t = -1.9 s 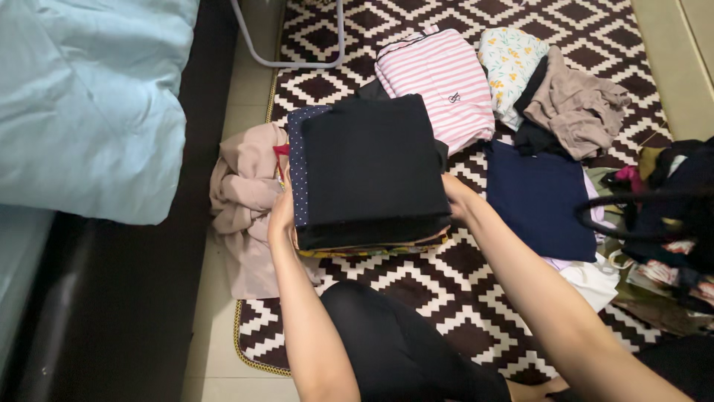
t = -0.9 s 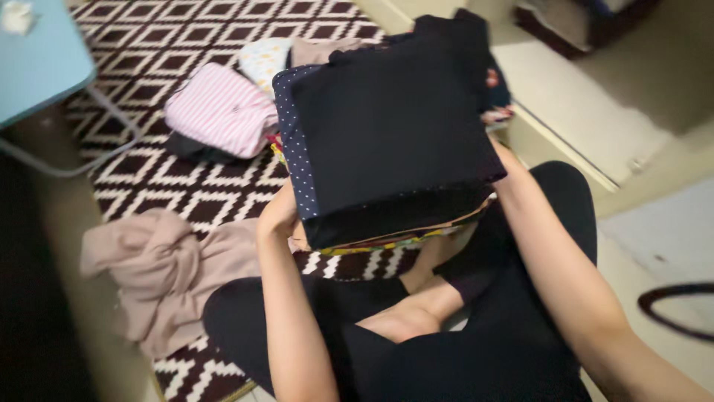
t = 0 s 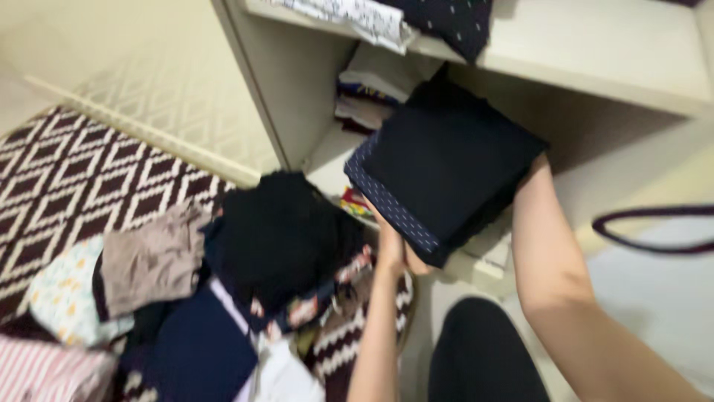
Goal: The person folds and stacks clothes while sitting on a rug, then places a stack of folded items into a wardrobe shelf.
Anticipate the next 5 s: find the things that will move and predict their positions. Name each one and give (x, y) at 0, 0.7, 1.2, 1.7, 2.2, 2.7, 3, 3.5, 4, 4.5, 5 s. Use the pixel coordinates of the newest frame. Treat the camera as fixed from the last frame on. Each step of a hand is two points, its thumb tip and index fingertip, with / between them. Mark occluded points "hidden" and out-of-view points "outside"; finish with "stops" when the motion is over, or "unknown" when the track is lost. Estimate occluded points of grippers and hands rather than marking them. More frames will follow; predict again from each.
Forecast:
stack of folded clothes with black top and dotted layer: (444, 170) (458, 176) (488, 143) (473, 153) stops
folded navy shirt: (199, 352) (199, 352) (199, 352) (199, 352) (199, 352) (199, 352) (199, 352) (199, 352) (199, 352) outside outside
left hand: (387, 202)/(377, 194) (420, 189)/(375, 200) (476, 155)/(435, 171) (462, 163)/(437, 162) (475, 163)/(445, 147) (456, 173)/(449, 164) (445, 212)/(433, 192) (382, 314)/(382, 293) outside outside outside
right hand: (497, 106)/(484, 106) (539, 186)/(521, 181) (486, 137)/(516, 109) (482, 144)/(517, 131) (474, 160)/(509, 142) (471, 162)/(497, 152) (451, 203)/(467, 188) (376, 269)/(390, 243) outside/(224, 382) outside/(231, 387) outside

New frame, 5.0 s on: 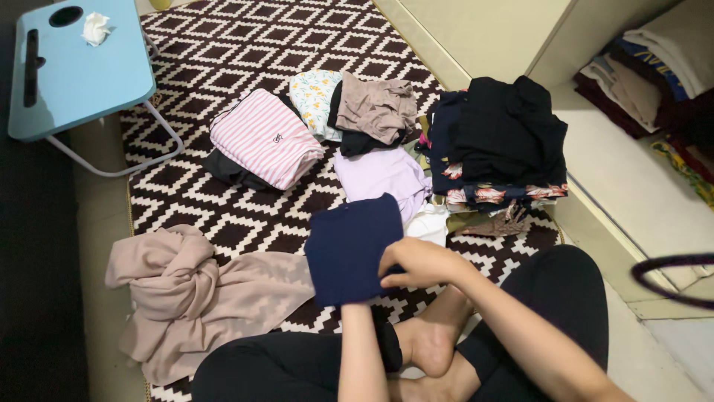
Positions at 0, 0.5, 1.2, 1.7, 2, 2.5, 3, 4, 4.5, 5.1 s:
folded navy shirt: (355, 249) (297, 242) (232, 233) stops
lilac long-sleeved shirt: (385, 179) (385, 179) (354, 185) (325, 251) (314, 249) (310, 250) (311, 206) (318, 247) (309, 255) (266, 258)
left hand: (354, 239)/(359, 231) (248, 248)/(265, 239) (349, 253)/(338, 231) (351, 250)/(337, 228) (343, 249)/(328, 227) (336, 247)/(315, 225) (311, 232)/(295, 221) (279, 249)/(263, 231) (309, 232)/(304, 222) (137, 281)/(136, 273)
right hand: (392, 288)/(389, 279) (346, 248)/(345, 224) (372, 202)/(373, 186) (358, 228)/(366, 205) (349, 221)/(351, 206) (337, 219)/(340, 205) (330, 157)/(330, 150) (346, 230)/(354, 198) (329, 243)/(325, 211) (344, 252)/(336, 242)

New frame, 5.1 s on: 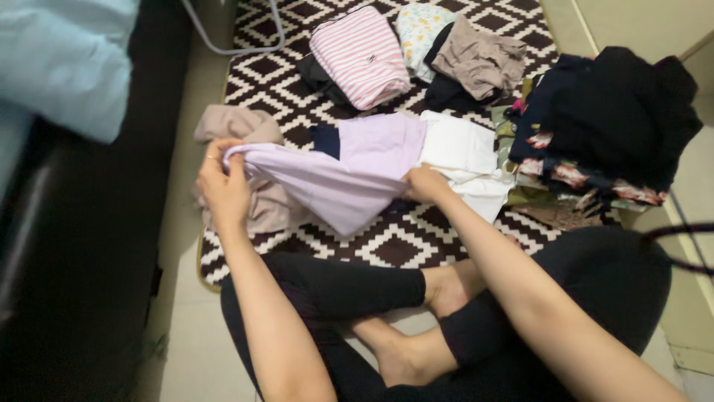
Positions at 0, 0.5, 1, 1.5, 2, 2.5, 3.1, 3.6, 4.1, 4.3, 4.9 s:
lilac long-sleeved shirt: (346, 173) (251, 190) (292, 172) (305, 63) (355, 166) (357, 185) (360, 185) (348, 181) (357, 186) (360, 188) (363, 188)
left hand: (239, 152)/(240, 145) (87, 188)/(98, 169) (139, 181)/(135, 159) (60, 82)/(64, 73) (239, 247)/(230, 240) (240, 268)/(234, 265) (330, 230)/(310, 215) (305, 229)/(270, 206) (267, 223)/(270, 228) (264, 225)/(267, 229) (263, 232)/(257, 231)
right hand: (407, 202)/(402, 190) (408, 144)/(405, 136) (496, 107)/(487, 91) outside (469, 170)/(480, 152) (482, 183)/(479, 177) (333, 151)/(338, 155) (341, 82)/(333, 80) (465, 125)/(459, 124) (486, 172)/(470, 166) (485, 136)/(481, 129)

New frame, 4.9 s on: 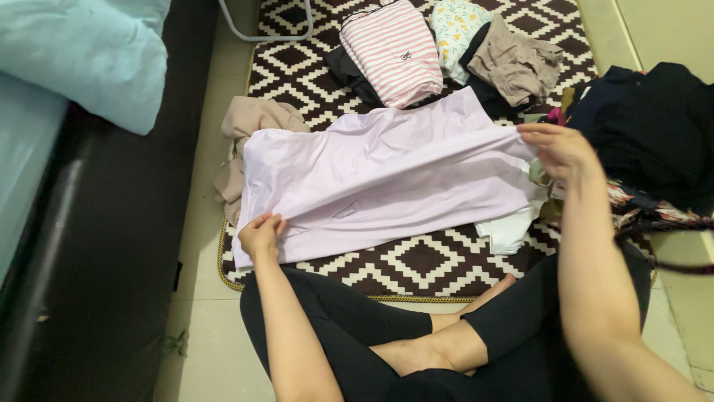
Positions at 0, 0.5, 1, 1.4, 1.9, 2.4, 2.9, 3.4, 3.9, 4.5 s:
lilac long-sleeved shirt: (385, 181) (378, 181) (383, 182) (373, 181) (377, 176) (378, 178) (389, 172) (397, 191) (393, 193) (386, 185)
left hand: (276, 215)/(271, 213) (287, 235)/(280, 234) (318, 196)/(313, 188) (348, 189)/(342, 185) (293, 157)/(276, 143) (267, 134)/(259, 142) (249, 130)/(261, 137) (273, 210)/(270, 212) (277, 212)/(265, 213) (279, 205)/(278, 206)
right hand: (522, 140)/(518, 131) (510, 179)/(501, 162) (500, 171)/(513, 160) (502, 159)/(509, 164) (489, 128)/(497, 122) (462, 108)/(465, 103) (490, 105)/(489, 99) (519, 155)/(514, 154) (446, 152)/(438, 147) (403, 130)/(420, 117)

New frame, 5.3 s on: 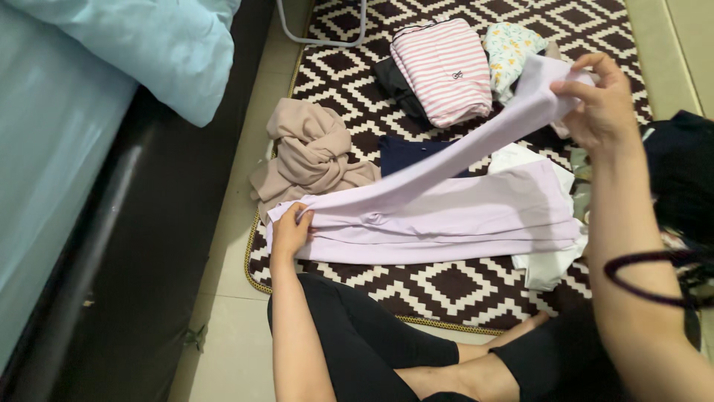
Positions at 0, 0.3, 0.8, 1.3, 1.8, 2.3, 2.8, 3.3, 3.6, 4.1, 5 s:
lilac long-sleeved shirt: (435, 207) (448, 216) (421, 222) (415, 216) (417, 209) (433, 214) (422, 214) (412, 216) (422, 212) (417, 219) (418, 218)
left hand: (311, 213)/(310, 214) (317, 217)/(311, 218) (307, 216)/(297, 218) (289, 198)/(282, 191) (278, 183)/(275, 170) (289, 173)/(284, 180) (282, 195)/(274, 178) (353, 200)/(348, 198) (348, 203)/(343, 203) (347, 204)/(340, 201) (408, 217)/(400, 190)
right hand: (559, 84)/(579, 64) (607, 149)/(618, 131) (534, 206)/(539, 193) (530, 169)/(545, 166) (549, 167)/(560, 165) (378, 216)/(376, 210) (441, 199)/(441, 192) (541, 180)/(546, 179) (579, 164)/(580, 168) (562, 175)/(567, 175) (536, 197)/(547, 183)

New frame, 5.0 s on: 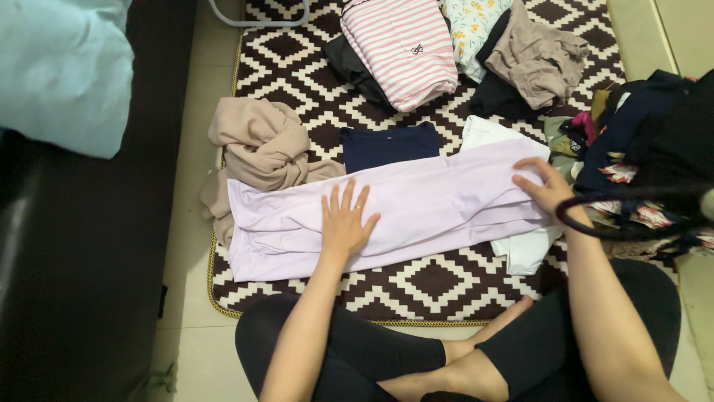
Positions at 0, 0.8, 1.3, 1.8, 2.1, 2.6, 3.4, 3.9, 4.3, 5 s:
lilac long-sleeved shirt: (390, 212) (389, 211) (394, 214) (334, 211) (321, 219) (301, 223) (381, 238) (397, 161) stops
left hand: (379, 214)/(367, 184) (264, 198)/(257, 193) (252, 183)/(239, 180) (289, 191)/(313, 203) (286, 216)/(279, 210) (238, 224)/(211, 223) (348, 221)/(379, 212) (364, 183)/(358, 183) (350, 173)/(349, 180) (375, 165)/(342, 156)
right hand: (517, 177)/(528, 160) (509, 188)/(508, 167) (520, 191)/(517, 162) (388, 193)/(385, 154) (314, 242)/(302, 215) (364, 229)/(355, 207) (400, 314)/(363, 312) (409, 232)/(385, 228) (423, 239)/(382, 237) (411, 183)/(431, 159)

